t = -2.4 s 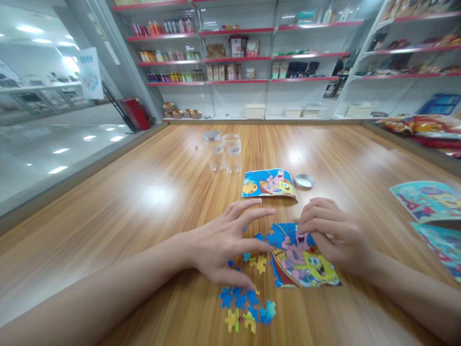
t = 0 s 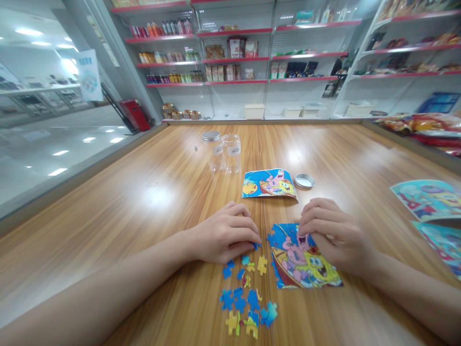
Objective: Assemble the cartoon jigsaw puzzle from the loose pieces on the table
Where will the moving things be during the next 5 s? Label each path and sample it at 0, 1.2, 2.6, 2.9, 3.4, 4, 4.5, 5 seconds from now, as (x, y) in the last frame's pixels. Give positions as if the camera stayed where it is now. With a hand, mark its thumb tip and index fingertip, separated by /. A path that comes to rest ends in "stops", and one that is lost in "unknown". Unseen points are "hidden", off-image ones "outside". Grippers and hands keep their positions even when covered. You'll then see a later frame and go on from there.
small blue puzzle piece: (256, 245) hidden (258, 238) (259, 235) (258, 231) stops
left hand: (253, 248)/(262, 245) (253, 244)/(257, 244) (253, 239)/(258, 237) (253, 238)/(255, 235) (254, 232)/(255, 231) (251, 222)/(261, 219) (254, 228)/(259, 228) (253, 226)/(262, 229)
right hand: (310, 228)/(302, 238) (308, 238)/(298, 249) (304, 242)/(286, 248) (303, 245)/(287, 253) (302, 246)/(286, 251) (302, 250)/(283, 254) stops

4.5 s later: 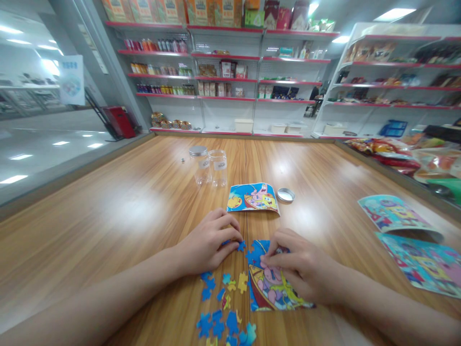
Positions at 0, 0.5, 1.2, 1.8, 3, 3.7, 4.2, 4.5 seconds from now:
left hand: (237, 243)/(242, 243) (236, 241)/(245, 244) (229, 247)/(234, 250) (218, 332)/(217, 322) (210, 329)/(197, 318) (201, 328)/(204, 303) (201, 329)/(202, 302) (211, 334)/(200, 307)

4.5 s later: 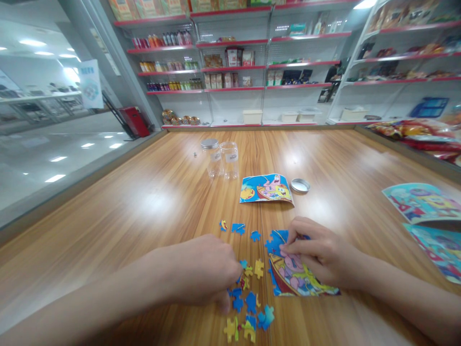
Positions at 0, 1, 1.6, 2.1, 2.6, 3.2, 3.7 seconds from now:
left hand: (231, 312)/(220, 289) (228, 313)/(221, 288) (232, 316)/(220, 292) (229, 316)/(221, 294) (225, 309)/(221, 298) (221, 297)/(219, 296) (227, 304)/(219, 297)
right hand: (300, 249)/(285, 256) (299, 249)/(283, 256) (300, 249)/(283, 256) (326, 223)/(310, 220) (312, 229)/(295, 232) (309, 231)/(292, 229) (308, 275)/(280, 270)

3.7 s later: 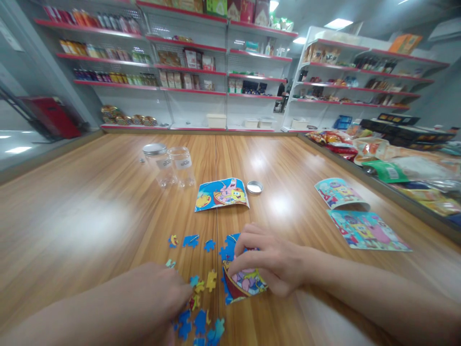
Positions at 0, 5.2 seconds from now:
completed turquoise cartoon jigsaw puzzle: (366, 231) (318, 239)
right hand: (258, 273)/(231, 276) (354, 245)/(335, 258)

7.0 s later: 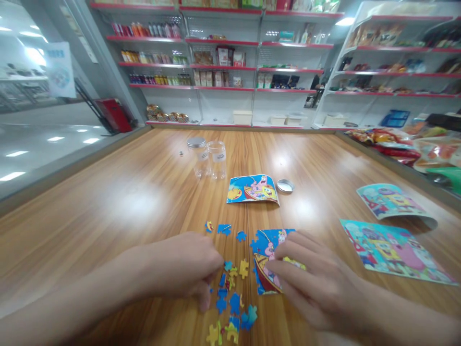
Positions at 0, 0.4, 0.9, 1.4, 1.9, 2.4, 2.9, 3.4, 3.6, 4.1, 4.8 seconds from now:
small blue puzzle piece: (241, 235) (241, 235) (241, 235) (241, 235) (241, 235) (241, 235) (243, 236) (228, 240) stops
blue puzzle piece with a thin pale line: (224, 229) (224, 229) (224, 229) (224, 229) (224, 229) (229, 225) (238, 223) stops
left hand: (216, 308)/(202, 294) (197, 314)/(193, 297) (187, 252)/(183, 261) (196, 238)/(187, 228) (212, 194)/(201, 202) (232, 228)/(231, 227) (237, 241)/(242, 243) (229, 224)/(234, 226) (229, 231)/(236, 231) (230, 237)/(240, 235) (220, 208)/(226, 217)
right hand: (290, 279)/(275, 280) (287, 254)/(275, 250) (285, 243)/(276, 245) (280, 246)/(273, 250) (280, 240)/(273, 243) (279, 244)/(268, 246) (276, 247)/(264, 247) stops

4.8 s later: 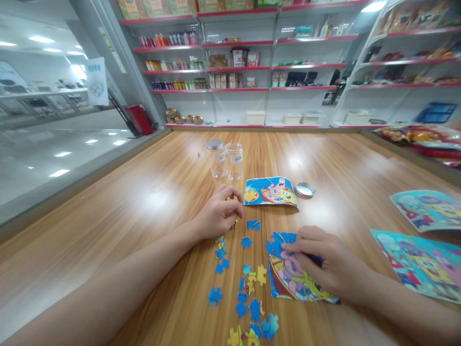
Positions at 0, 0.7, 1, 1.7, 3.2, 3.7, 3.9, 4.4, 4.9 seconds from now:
left hand: (237, 210)/(243, 219) (239, 209)/(241, 220) (238, 210)/(241, 221) (237, 212)/(241, 222) (242, 288)/(236, 274) (227, 293)/(243, 283) (224, 294)/(238, 282) (225, 291)/(232, 280) (223, 292)/(230, 281)
right hand: (297, 253)/(283, 252) (298, 253)/(285, 254) (298, 253)/(284, 252) (297, 252)/(284, 252) (299, 252)/(286, 253) (298, 253)/(284, 252) (299, 253)/(284, 251) (299, 252)/(284, 251) (297, 261)/(288, 237)

